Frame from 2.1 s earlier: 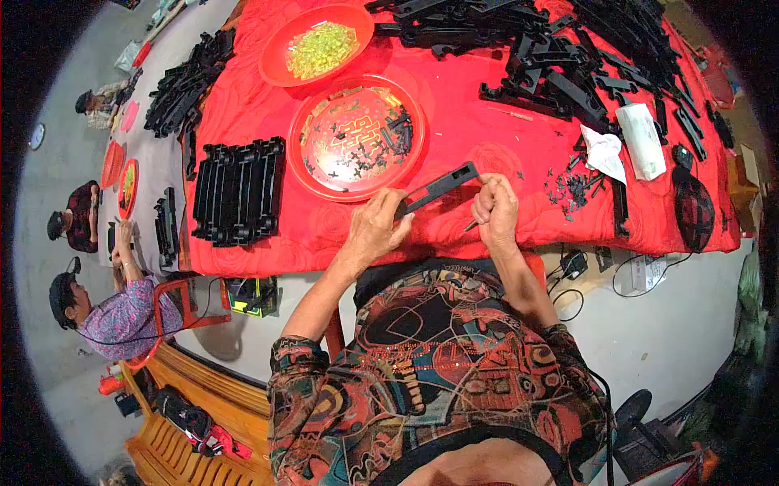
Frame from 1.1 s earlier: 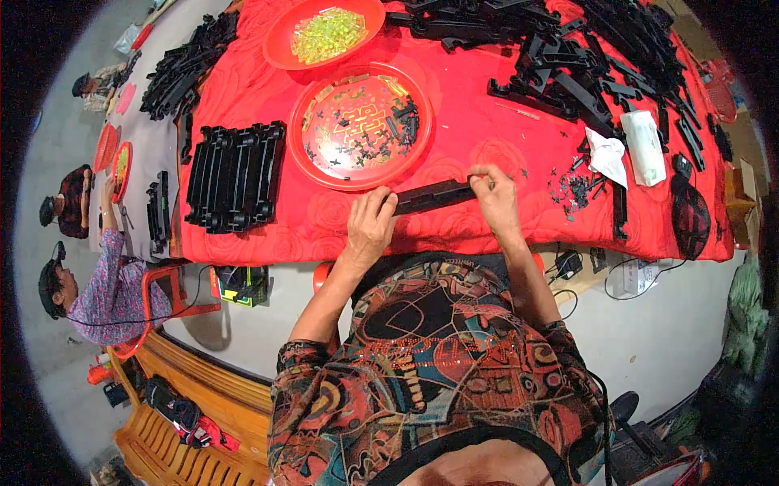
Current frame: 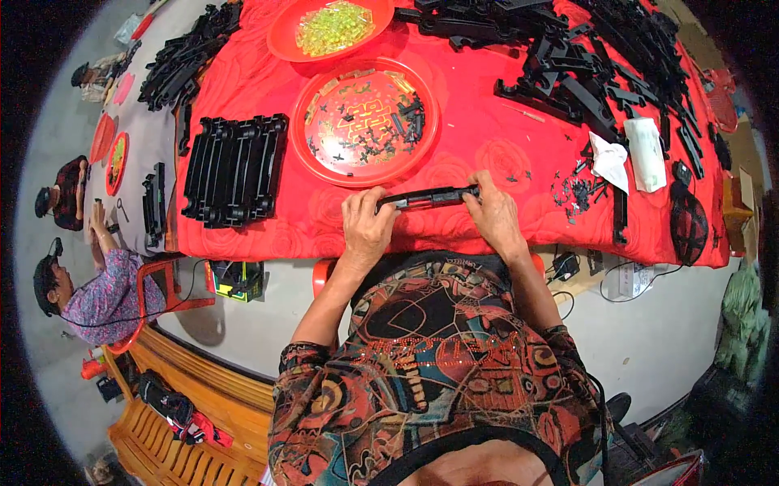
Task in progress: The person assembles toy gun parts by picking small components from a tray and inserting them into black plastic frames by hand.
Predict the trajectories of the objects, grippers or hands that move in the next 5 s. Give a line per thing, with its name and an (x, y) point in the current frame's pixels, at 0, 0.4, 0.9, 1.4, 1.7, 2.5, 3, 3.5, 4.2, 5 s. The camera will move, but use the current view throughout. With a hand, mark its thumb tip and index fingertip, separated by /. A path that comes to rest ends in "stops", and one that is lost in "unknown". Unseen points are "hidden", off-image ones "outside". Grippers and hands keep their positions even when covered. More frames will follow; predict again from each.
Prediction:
black plastic frame: (426, 198) (418, 192) (413, 192) (413, 192) (413, 192) (418, 192) (415, 191) (411, 194) (414, 193) (407, 194)
thin metal hand tool: hidden (486, 194) (499, 202) (506, 195) (512, 197) (477, 203) (453, 209) (432, 210) hidden hidden
left hand: (395, 213)/(389, 206) (389, 208)/(380, 198) (342, 107)/(340, 103) (364, 77)/(364, 73) (366, 90)/(361, 88) (414, 202)/(415, 192) (411, 211)/(413, 194) (403, 210)/(403, 199) (401, 213)/(409, 188) (403, 212)/(409, 191)
right hand: (467, 196)/(474, 180) (470, 189)/(474, 178) (506, 179)/(497, 173) (495, 181)/(487, 177) (500, 182)/(490, 179) (459, 195)/(455, 194) (439, 203)/(437, 186) (430, 209)/(422, 197) (454, 160)/(424, 156) (430, 169)/(410, 168)

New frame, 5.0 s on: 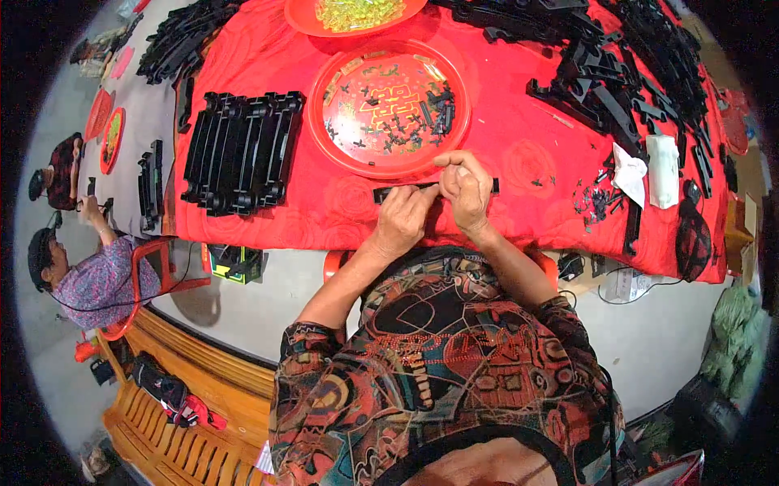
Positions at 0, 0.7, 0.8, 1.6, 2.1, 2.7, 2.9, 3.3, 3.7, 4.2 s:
thin metal hand tool: hidden hidden hidden (488, 209) (487, 217) (491, 222) (489, 222) (484, 221) (508, 186) (487, 193)
small black plastic strip: hidden hidden hidden hidden hidden hidden (439, 98) (458, 170) (473, 168) (443, 186)
left hand: (424, 206)/(433, 186) (429, 209)/(436, 186) (428, 208)/(435, 187) (416, 112)/(411, 100) (419, 103)/(409, 100) (409, 93)/(405, 95) (430, 101)/(429, 102) (444, 167)/(442, 164) (427, 191)/(423, 184) (409, 203)/(410, 195)
right hand: (460, 166)/(438, 162) (461, 173)/(440, 167) (461, 170)/(439, 167) (507, 174)/(495, 173) (500, 177)/(492, 177) (502, 178)/(496, 177) (489, 172)/(484, 171) (477, 177)/(475, 179) (485, 173)/(487, 175) (464, 190)/(466, 193)

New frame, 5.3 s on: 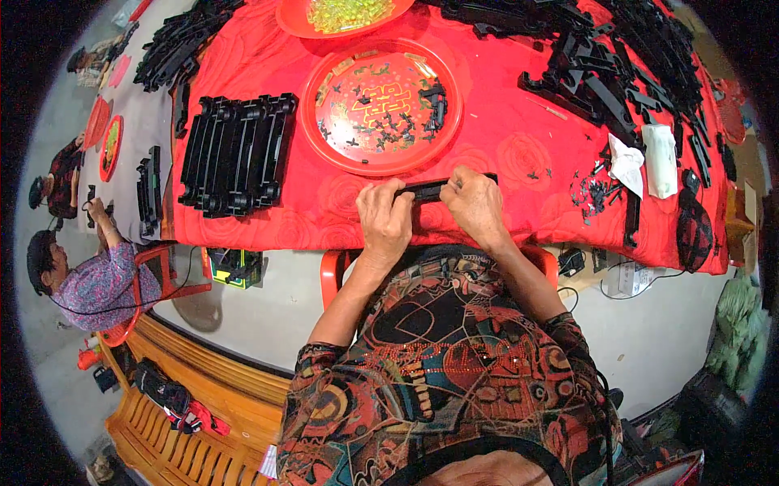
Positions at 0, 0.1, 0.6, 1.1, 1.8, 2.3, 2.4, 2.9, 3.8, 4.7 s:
black plastic frame: (426, 192) (427, 192) (430, 191) (437, 190) (434, 190) (431, 191) (432, 190) (430, 189) (434, 189) (443, 188)
left hand: (409, 202)/(408, 194) (409, 203)/(408, 193) (410, 203)/(417, 193) (417, 209)/(420, 196) (420, 206)/(425, 193) stops
right hand: (448, 186)/(457, 190) (448, 187)/(457, 189) (448, 187)/(457, 188) (491, 161)/(470, 156) (455, 171)/(436, 168) (450, 169)/(437, 163) (451, 167)/(437, 161) (446, 170)/(434, 167) (481, 157)/(469, 153) (490, 158)/(477, 156)

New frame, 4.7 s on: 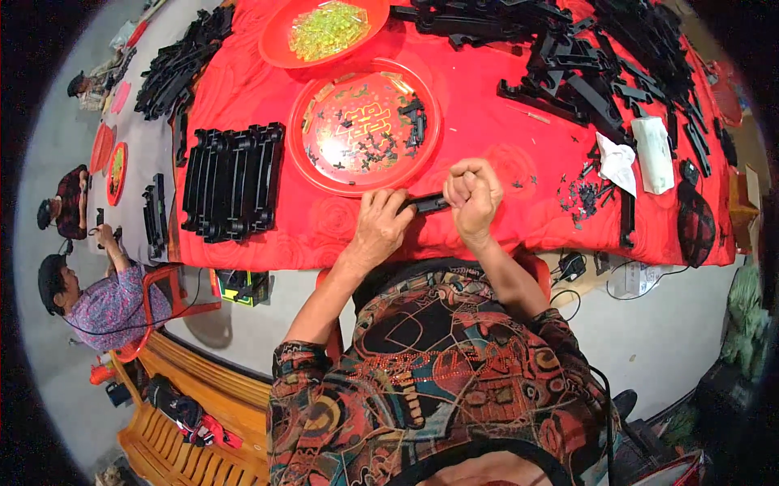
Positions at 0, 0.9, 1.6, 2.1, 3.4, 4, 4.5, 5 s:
left hand: (405, 218)/(410, 208) (423, 214)/(422, 206) (423, 215)/(421, 205) (423, 216)/(422, 205) stops
right hand: (470, 172)/(456, 171) (469, 175)/(454, 170) (467, 176)/(453, 174) (453, 179)/(440, 181) (457, 176)/(445, 177) (462, 174)/(449, 174) (461, 174)/(449, 178) (458, 181)/(444, 185)

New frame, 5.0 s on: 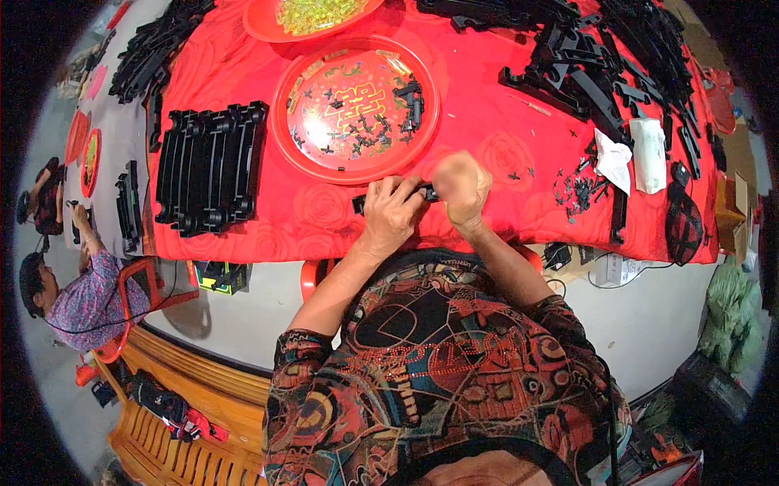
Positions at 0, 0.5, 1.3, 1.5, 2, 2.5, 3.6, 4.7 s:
black plastic frame: (425, 192) (423, 191) (417, 191) (421, 191) (409, 195) (403, 194) (282, 173) (254, 159)
thin metal hand tool: hidden hidden (468, 208) (468, 205) (415, 200) hidden (451, 217) (446, 226)
left hand: (419, 206)/(420, 194) (417, 203)/(417, 191) (404, 205)/(401, 194) (384, 210)/(379, 196) (393, 210)/(398, 196) (397, 206)/(398, 197) (278, 211)/(270, 203) (265, 192)/(260, 192)
right hand: (454, 170)/(440, 173) (448, 168)/(434, 172) (492, 175)/(483, 175) (496, 180)/(487, 177) (443, 163)/(414, 168) (421, 175)/(401, 185) (499, 187)/(476, 186) (451, 177)/(440, 185)

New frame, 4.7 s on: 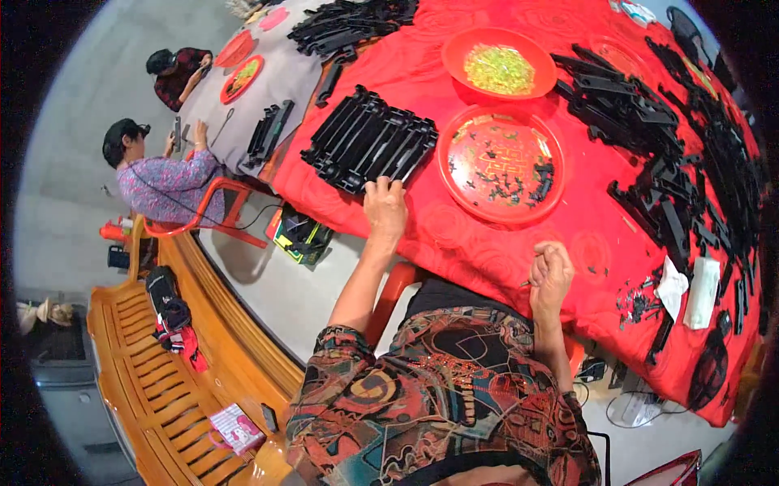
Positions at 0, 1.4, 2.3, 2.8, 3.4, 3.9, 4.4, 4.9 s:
black plastic frame: (634, 216) (634, 216) (634, 216) (634, 216) (613, 202) (555, 275) (525, 237) (537, 240)
round red parts tray: (502, 164) (491, 187) (516, 200) (509, 198) (509, 198) (511, 197) (497, 163) (497, 163)
thin metal hand tool: (531, 282) hidden hidden hidden hidden (601, 288) (575, 256) (560, 277)
small yellowish translucent insert: hidden hidden hidden hidden hidden hidden (503, 152) (535, 259)
left hand: (400, 191)/(396, 188) (431, 189)/(421, 170) (483, 156)/(479, 155) (487, 150)/(489, 145) (491, 161)/(491, 155) (479, 160)/(482, 155) (495, 166)/(503, 155) (526, 263)/(538, 245)
right hand: (550, 246)/(540, 248) (616, 222)/(618, 219) (577, 248)/(579, 248) (636, 230)/(640, 229) (621, 220)/(627, 219) (564, 286)/(565, 283) (533, 248)/(534, 242) (543, 264)/(543, 257)

